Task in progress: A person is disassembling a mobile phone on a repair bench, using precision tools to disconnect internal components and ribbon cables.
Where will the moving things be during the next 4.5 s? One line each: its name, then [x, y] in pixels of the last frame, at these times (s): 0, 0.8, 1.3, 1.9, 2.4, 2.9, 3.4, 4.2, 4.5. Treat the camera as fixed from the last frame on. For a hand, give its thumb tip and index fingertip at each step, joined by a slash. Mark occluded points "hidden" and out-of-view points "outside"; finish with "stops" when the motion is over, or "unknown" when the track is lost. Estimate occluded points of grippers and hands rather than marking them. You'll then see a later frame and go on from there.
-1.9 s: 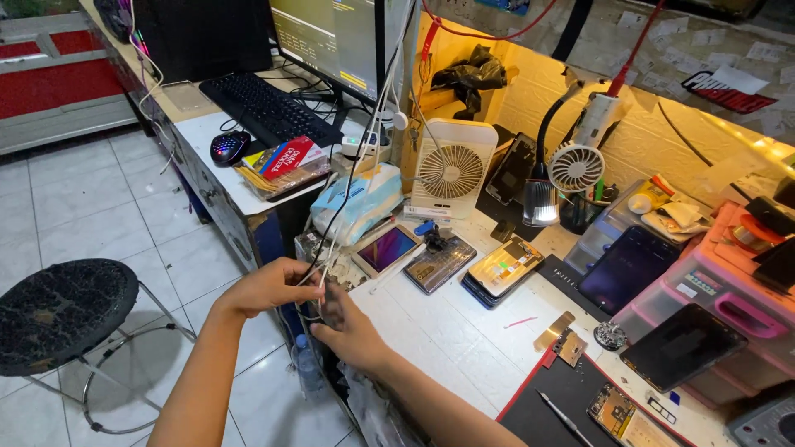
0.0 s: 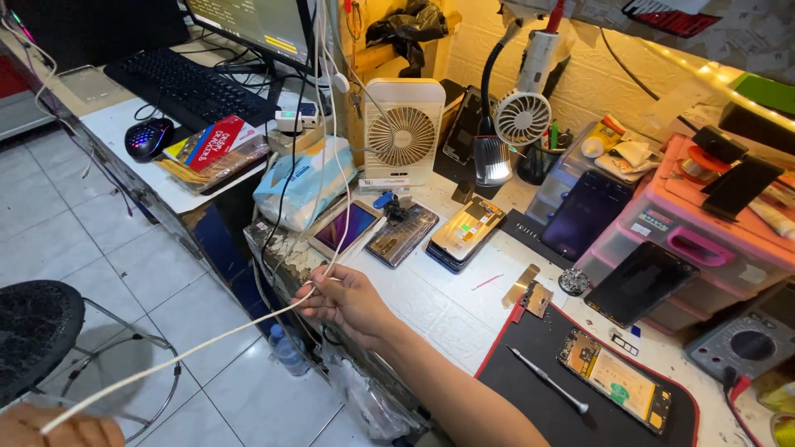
white charging cable: [304, 298] [290, 262] [267, 261] [283, 261] [286, 263] stops
gold-framed smartphone: [344, 227] [337, 230] [343, 224] [397, 241] [419, 243] [425, 245] [425, 246] [392, 298] [403, 285]
left hand: [112, 426]/[75, 427] [232, 293]/[246, 289] [308, 268]/[316, 267] [370, 266]/[378, 260] [380, 272]/[386, 267] [380, 268]/[390, 264] [382, 268]/[389, 274] [389, 329]/[388, 259] [393, 326]/[380, 267]
right hand: [313, 277]/[313, 283] [339, 244]/[319, 231] [365, 242]/[330, 213] [407, 261]/[367, 226] [420, 271]/[379, 236] [425, 272]/[386, 234] [428, 273]/[389, 243] [409, 325]/[387, 285] [435, 300]/[422, 265]

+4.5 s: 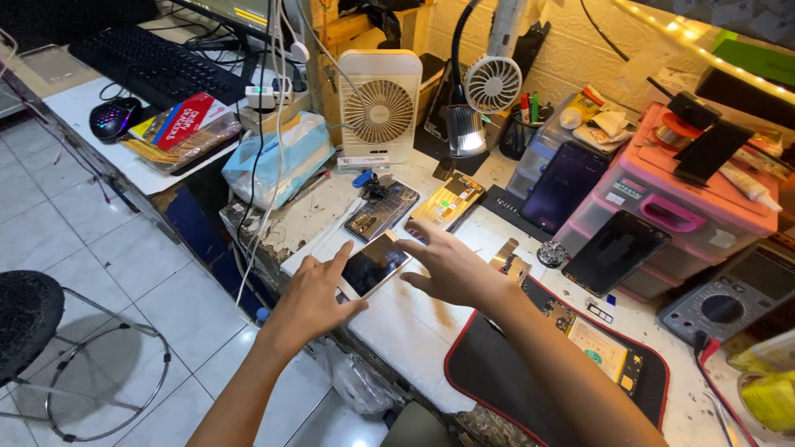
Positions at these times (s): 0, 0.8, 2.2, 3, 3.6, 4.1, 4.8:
white charging cable: [255, 248] [254, 258] [246, 263] stops
gold-framed smartphone: [371, 264] [337, 218] [313, 207] stops
silver precision screwdriver: hidden [526, 353] [526, 353] [619, 318] [647, 297] [640, 296] [597, 305]
left hand: [362, 306]/[349, 248] [346, 253]/[327, 205] [457, 231]/[439, 244] [591, 323]/[599, 315] [389, 219]/[412, 208] [303, 213]/[321, 191] [574, 286]/[577, 288]
right hand: [404, 279]/[390, 245] [593, 333]/[586, 314] [615, 344]/[614, 336] [632, 313]/[623, 300] [630, 292]/[678, 275] [621, 293]/[665, 277] [588, 308]/[604, 299]

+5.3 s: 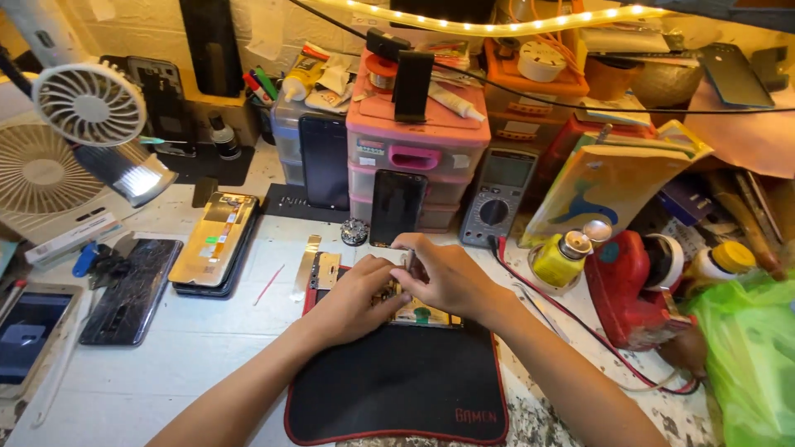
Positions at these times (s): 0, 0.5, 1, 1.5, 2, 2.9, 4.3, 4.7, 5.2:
silver precision screwdriver: [410, 262] [483, 264] [472, 277] [463, 275] [454, 285] [455, 293] [474, 290] [467, 289] [464, 291]
opened phone with exposed battery: [416, 310] [421, 306] [418, 313] [416, 313] [416, 314] [410, 328] stops
left hand: [405, 301]/[405, 281] [414, 330]/[420, 293] [409, 338]/[414, 301] [409, 339]/[414, 295] [407, 343]/[409, 292] [394, 358]/[414, 295] [385, 279]/[383, 284] [346, 279]/[339, 288] [364, 273]/[349, 288]
right hand: [400, 274]/[395, 246] [464, 265]/[480, 254] [454, 280]/[471, 269] [449, 275]/[462, 267] [454, 300]/[451, 272] [453, 295]/[458, 279] [477, 287]/[484, 277] [470, 284]/[478, 274] [463, 286]/[467, 279]

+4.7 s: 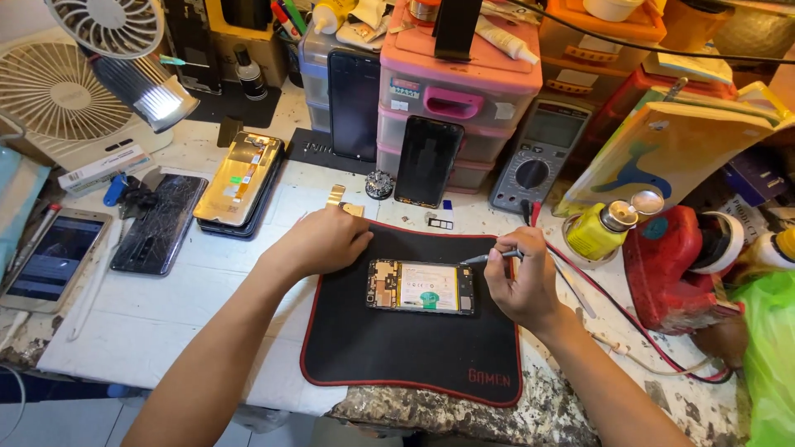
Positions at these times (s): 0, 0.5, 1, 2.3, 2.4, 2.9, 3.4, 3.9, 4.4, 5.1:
silver precision screwdriver: [492, 256] [488, 257] [490, 256] [485, 254] [486, 254] [471, 242] hidden hidden hidden [458, 242]
left hand: [364, 234]/[357, 243] [383, 229]/[367, 243] [381, 230]/[368, 240] [384, 233]/[369, 243] [384, 233]/[370, 245] [441, 254]/[441, 255] [456, 262]/[463, 264] [461, 260]/[455, 264] [454, 258]/[459, 267] [422, 234]/[437, 242]
right hand: [496, 251]/[505, 241] [487, 253]/[492, 245] [488, 250]/[493, 241] [481, 253]/[483, 244] [481, 251]/[483, 245] [463, 249]/[462, 232] [465, 244]/[466, 234] [449, 250]/[449, 203] [460, 246]/[447, 208] [472, 255]/[453, 214]

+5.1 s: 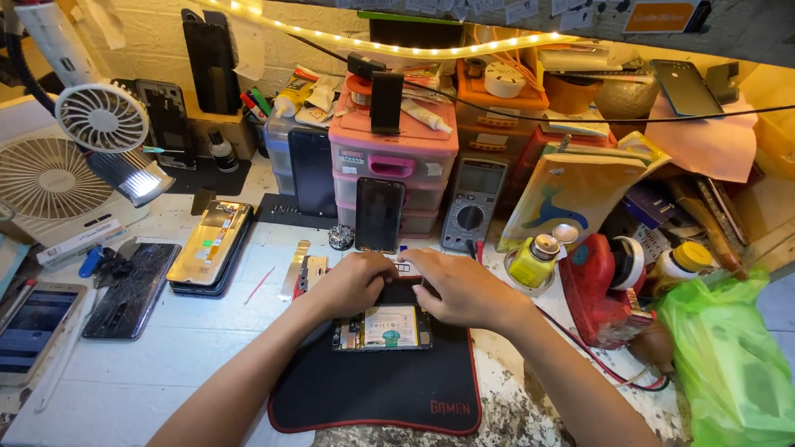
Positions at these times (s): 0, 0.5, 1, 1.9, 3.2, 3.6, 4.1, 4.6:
silver precision screwdriver: [407, 279] [408, 275] [408, 275] [427, 270] [427, 291] hidden hidden hidden
left hand: [378, 276]/[393, 282] [385, 277]/[396, 280] [399, 291]/[403, 287] [369, 265]/[353, 273] [358, 272]/[330, 276] [368, 264]/[356, 272] [388, 280]/[383, 286] [408, 359]/[412, 300]
right hand: [419, 289]/[401, 256] [414, 283]/[405, 269] [418, 282]/[404, 274] [433, 274]/[421, 272] [427, 299]/[406, 274] [428, 285]/[409, 260] [418, 281]/[410, 263] [424, 276]/[417, 267]

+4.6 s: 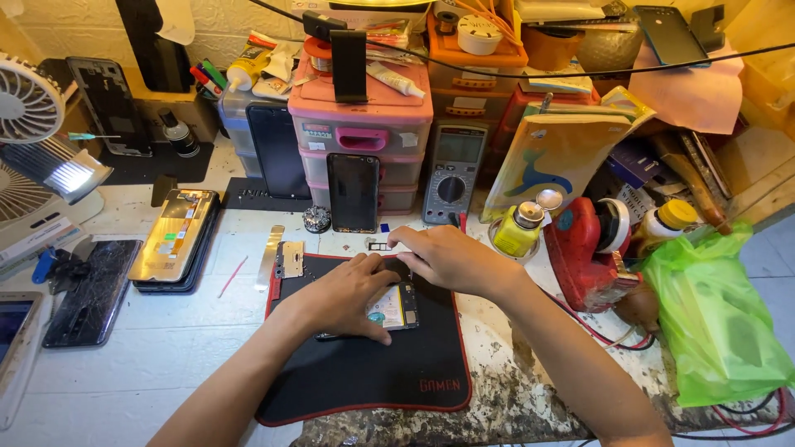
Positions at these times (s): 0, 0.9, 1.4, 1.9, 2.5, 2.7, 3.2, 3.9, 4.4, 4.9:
opened phone with exposed battery: [371, 310] [388, 307] [392, 317] stops
left hand: [392, 342]/[393, 281] [403, 285]/[384, 269] [391, 279]/[385, 269] [354, 247]/[343, 257] [335, 246]/[318, 257] [334, 245]/[321, 257] [323, 252]/[311, 260] [319, 252]/[298, 255] [370, 270]/[365, 274] [375, 272]/[375, 274]
right hand: [403, 256]/[395, 246] [401, 242]/[389, 231] [401, 246]/[387, 233] [416, 236]/[398, 228] [410, 242]/[397, 232] [408, 243]/[394, 233] [408, 252]/[408, 240] [408, 249]/[396, 226] [411, 248]/[389, 226] [408, 245]/[395, 223]

